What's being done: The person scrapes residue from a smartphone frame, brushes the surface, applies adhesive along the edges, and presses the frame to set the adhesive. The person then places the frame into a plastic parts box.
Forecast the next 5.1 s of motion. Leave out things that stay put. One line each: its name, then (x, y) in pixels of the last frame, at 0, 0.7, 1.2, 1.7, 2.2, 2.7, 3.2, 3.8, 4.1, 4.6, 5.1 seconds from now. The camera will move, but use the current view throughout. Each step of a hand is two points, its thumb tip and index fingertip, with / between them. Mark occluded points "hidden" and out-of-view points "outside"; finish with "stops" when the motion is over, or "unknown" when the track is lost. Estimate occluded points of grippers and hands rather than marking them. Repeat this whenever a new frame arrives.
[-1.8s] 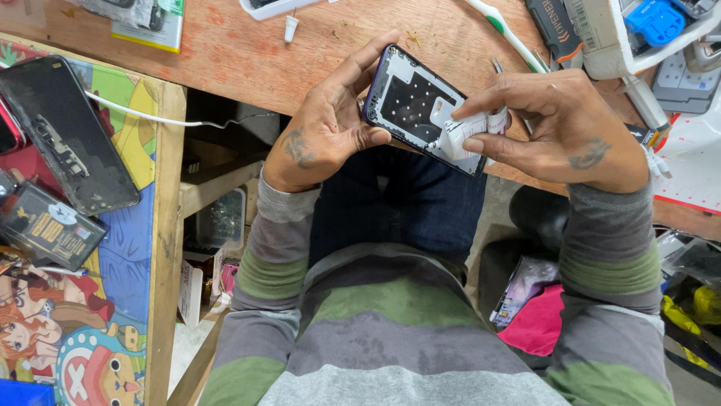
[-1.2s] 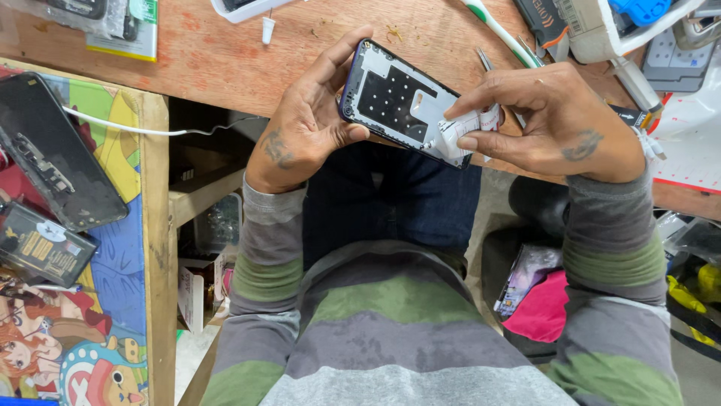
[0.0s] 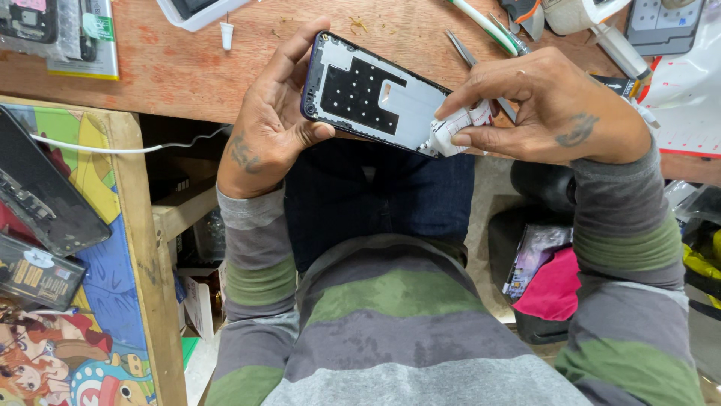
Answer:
smartphone frame: (377, 96) (380, 97) (380, 99) (378, 98) (378, 98) (378, 99) (379, 104) (367, 106) (384, 102) (392, 91) (392, 91)
white adhesive tube: (458, 126) (462, 128) (462, 129) (469, 132) (475, 136) (477, 135) (484, 130) (508, 99) (506, 88) (511, 80) (510, 79)
left hand: (338, 139)/(318, 31) (338, 141)/(321, 32) (339, 140)/(322, 34) (331, 140)/(320, 35) (330, 139)/(316, 32) (337, 145)/(318, 32) (342, 162)/(316, 45) (353, 171)/(282, 88) (370, 174)/(300, 110) (377, 176)/(283, 99) (409, 151)/(360, 34)
right hand: (463, 143)/(443, 113) (467, 145)/(449, 118) (469, 146)/(449, 117) (475, 152)/(454, 123) (483, 153)/(460, 123) (482, 152)/(460, 131) (496, 145)/(469, 117) (524, 101)/(513, 80) (522, 94)/(518, 68) (519, 88)/(527, 61) (513, 90)/(527, 78)

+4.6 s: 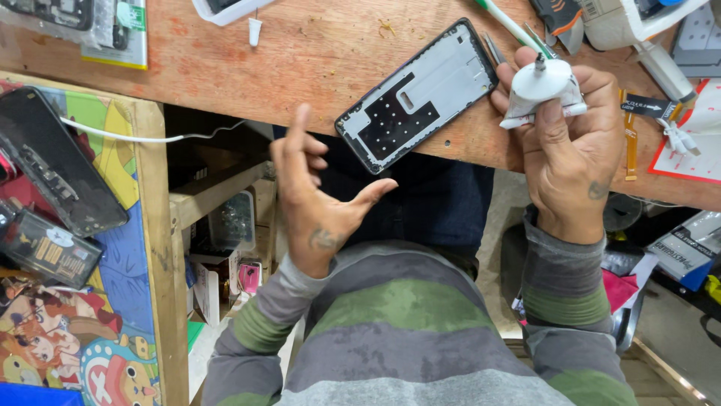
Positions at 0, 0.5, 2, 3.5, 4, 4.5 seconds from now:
smartphone frame: (417, 96) (417, 96) (405, 89) (401, 92) stops
white adhesive tube: (543, 92) (541, 91) (435, 82) (415, 78) stops
left hand: (398, 181)/(310, 100) (431, 157)/(392, 39) (390, 14)/(385, 13) (396, 14)/(392, 8) (404, 5)/(387, 20) (405, 11)/(388, 15)
right hand: (551, 101)/(561, 73) (544, 102)/(558, 91) (427, 92)/(445, 54) (408, 88)/(418, 58) stops

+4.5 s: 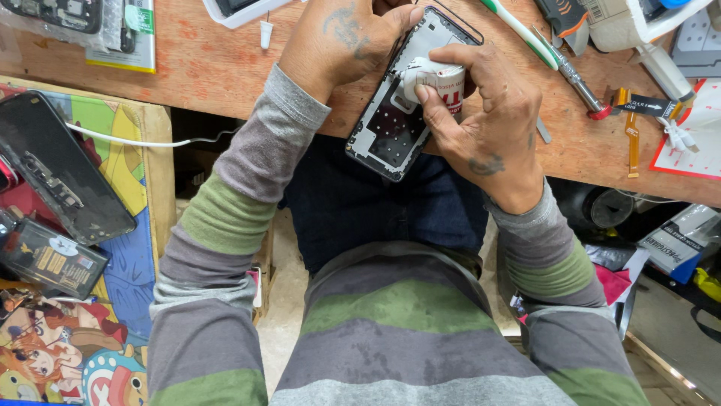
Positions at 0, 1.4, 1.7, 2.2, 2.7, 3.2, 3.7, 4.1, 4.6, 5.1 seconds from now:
white adhesive tube: (435, 80) (442, 68) (446, 64) (445, 65) (448, 56) (442, 61) (445, 57) (444, 55) (447, 49) (447, 47)
right hand: (423, 86)/(442, 58) (434, 76)/(451, 50) (437, 73)/(455, 45) (435, 72)/(452, 45) (442, 68)/(458, 42) (438, 73)/(451, 46) (436, 70)/(452, 42) (438, 67)/(454, 38) (440, 58)/(456, 31) (441, 58)/(455, 31)

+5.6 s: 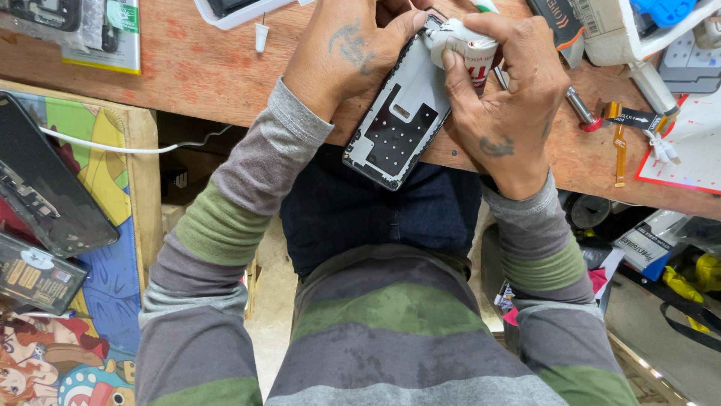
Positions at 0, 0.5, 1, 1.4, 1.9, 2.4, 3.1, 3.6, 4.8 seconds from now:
smartphone frame: (406, 101) (406, 101) (406, 102) (406, 101) (407, 101) (416, 104) (449, 113) (447, 118) (437, 111)
white adhesive tube: (463, 47) (458, 52) (460, 49) (461, 44) (461, 42) (540, 129) (517, 51) (501, 77) (432, 89)
left hand: (427, 14)/(416, 7) (422, 16)/(415, 6) (426, 13)/(411, 7) (423, 14)/(404, 9) (416, 7)/(407, 4) outside/(420, 14) (403, 57)/(390, 49) (374, 78)/(377, 85) (375, 71)/(378, 77)
right hand: (453, 55)/(473, 28) (450, 61)/(469, 37) (454, 56)/(470, 32) (449, 51)/(466, 29) (452, 53)/(468, 21) (552, 137)/(558, 102) (516, 48)/(518, 25) (471, 93)/(503, 56) (422, 104)/(440, 80)

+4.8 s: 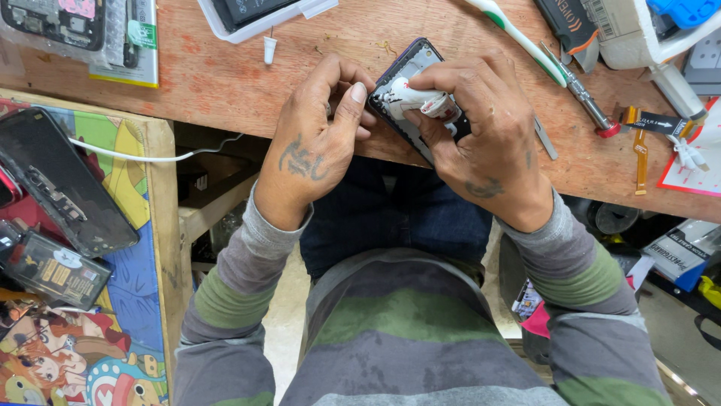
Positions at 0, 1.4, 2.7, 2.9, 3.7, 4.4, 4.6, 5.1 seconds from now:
white adhesive tube: (418, 100) (418, 99) (417, 104) (421, 100) (426, 94) (417, 105) (426, 91) (434, 82)
right hand: (411, 115)/(424, 92) (416, 113)/(419, 87) (417, 119)/(418, 96) (420, 115)/(422, 91) (423, 105)/(431, 84) (415, 115)/(419, 97) (423, 103)/(432, 83) (433, 98)/(440, 76)

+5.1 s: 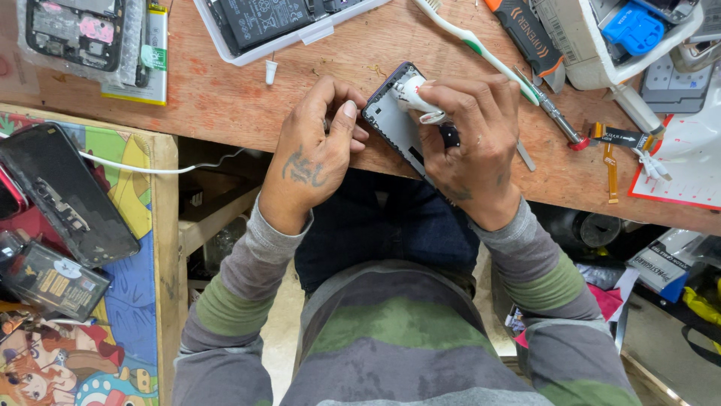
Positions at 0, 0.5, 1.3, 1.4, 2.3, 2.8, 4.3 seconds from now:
white adhesive tube: (420, 97) (417, 101) (425, 95) (428, 93) (428, 89) (426, 88) (502, 106)
left hand: (352, 101)/(360, 107) (351, 102)/(359, 108) (352, 102)/(360, 108) (352, 102)/(360, 108) (350, 103)/(360, 105) (349, 104)/(359, 106) (366, 93)/(362, 83)
right hand: (419, 111)/(425, 91) (410, 112)/(421, 96) (420, 107)/(427, 89) (422, 105)/(430, 87) (425, 102)/(431, 83) (425, 104)/(429, 83) (497, 111)/(522, 91)

